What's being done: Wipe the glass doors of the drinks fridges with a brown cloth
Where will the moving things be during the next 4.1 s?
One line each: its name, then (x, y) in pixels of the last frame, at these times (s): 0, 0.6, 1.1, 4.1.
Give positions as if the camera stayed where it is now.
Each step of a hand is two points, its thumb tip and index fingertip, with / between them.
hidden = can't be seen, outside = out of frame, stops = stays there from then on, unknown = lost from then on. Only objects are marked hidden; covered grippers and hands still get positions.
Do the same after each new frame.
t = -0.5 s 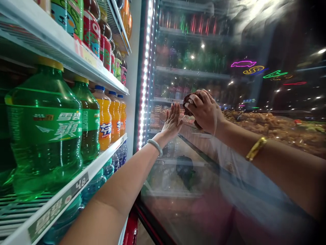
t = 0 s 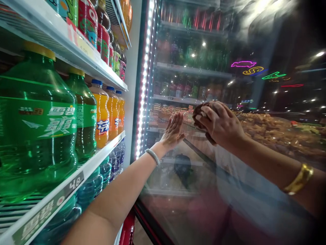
brown cloth: (208, 118) (226, 123) (251, 140) (282, 234)
left hand: (188, 136)/(183, 115) (200, 147)/(192, 123) (219, 161)/(211, 132) outside/(226, 205)
right hand: (201, 128)/(194, 121) (218, 134)/(211, 125) (239, 150)/(232, 138) outside/(266, 236)

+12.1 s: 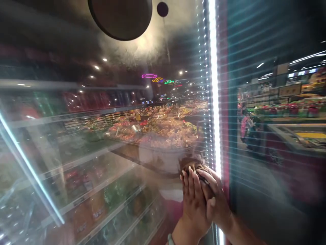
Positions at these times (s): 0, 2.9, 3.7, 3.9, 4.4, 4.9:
brown cloth: (196, 171) (285, 136) outside outside outside hidden
red-framed glass door of the Coca-Cola fridge: (127, 129) (173, 176) (164, 190) outside hidden hidden
left hand: (208, 199)/(194, 176) outside/(293, 134) outside outside outside unknown

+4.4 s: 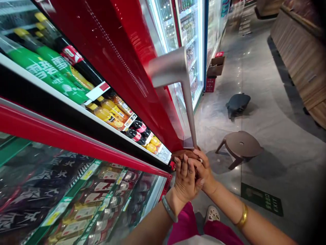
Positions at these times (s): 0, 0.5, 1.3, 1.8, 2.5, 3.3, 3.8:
brown cloth: (184, 157) (153, 153) (61, 88) (95, 102) (97, 69) (57, 28) outside
red-framed glass door of the Coca-Cola fridge: (153, 85) (135, 77) (99, 48) (125, 27) stops
left hand: (199, 178)/(188, 164) (163, 166)/(154, 157) (96, 119)/(64, 102) (129, 106)/(107, 95) (119, 78)/(88, 55) (83, 40)/(53, 11) outside
right hand: (191, 168)/(186, 162) (155, 161)/(151, 155) (69, 102)/(49, 94) unknown

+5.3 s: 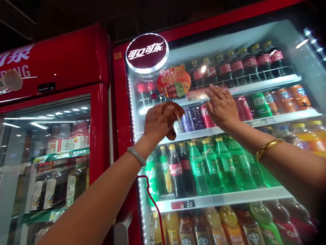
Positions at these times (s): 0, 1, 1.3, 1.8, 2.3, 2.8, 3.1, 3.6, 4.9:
brown cloth: (172, 116) (192, 113) (194, 111) (208, 101) (228, 104) (228, 102) (219, 110) (214, 115) (248, 90)
left hand: (173, 120)/(175, 111) (204, 114)/(200, 93) (196, 107)/(189, 88) (190, 109)/(184, 92) (199, 112)/(197, 98) (200, 112)/(198, 99) (201, 113)/(198, 99) (202, 114)/(196, 99) (209, 117)/(204, 100)
right hand: (206, 103)/(205, 90) (202, 122)/(197, 96) (193, 130)/(189, 101) (206, 109)/(200, 100) (219, 106)/(220, 101) (220, 108)/(217, 102) (212, 113)/(209, 107) (206, 117)/(204, 110) (238, 91)/(240, 81)

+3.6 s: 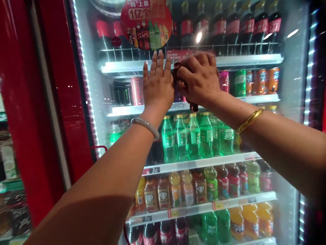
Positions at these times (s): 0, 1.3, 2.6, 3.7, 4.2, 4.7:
brown cloth: (187, 80) (232, 56) (274, 33) (303, 30) (303, 37) (317, 59)
left hand: (174, 75)/(170, 55) (180, 81)/(179, 55) (248, 65)/(252, 33) (253, 56)/(250, 36) (249, 65)/(254, 36) (276, 97)/(276, 78)
right hand: (178, 81)/(178, 74) (222, 55)/(228, 42) (265, 38)/(261, 32) (294, 34)/(294, 26) (296, 41)/(294, 31) (304, 65)/(301, 57)

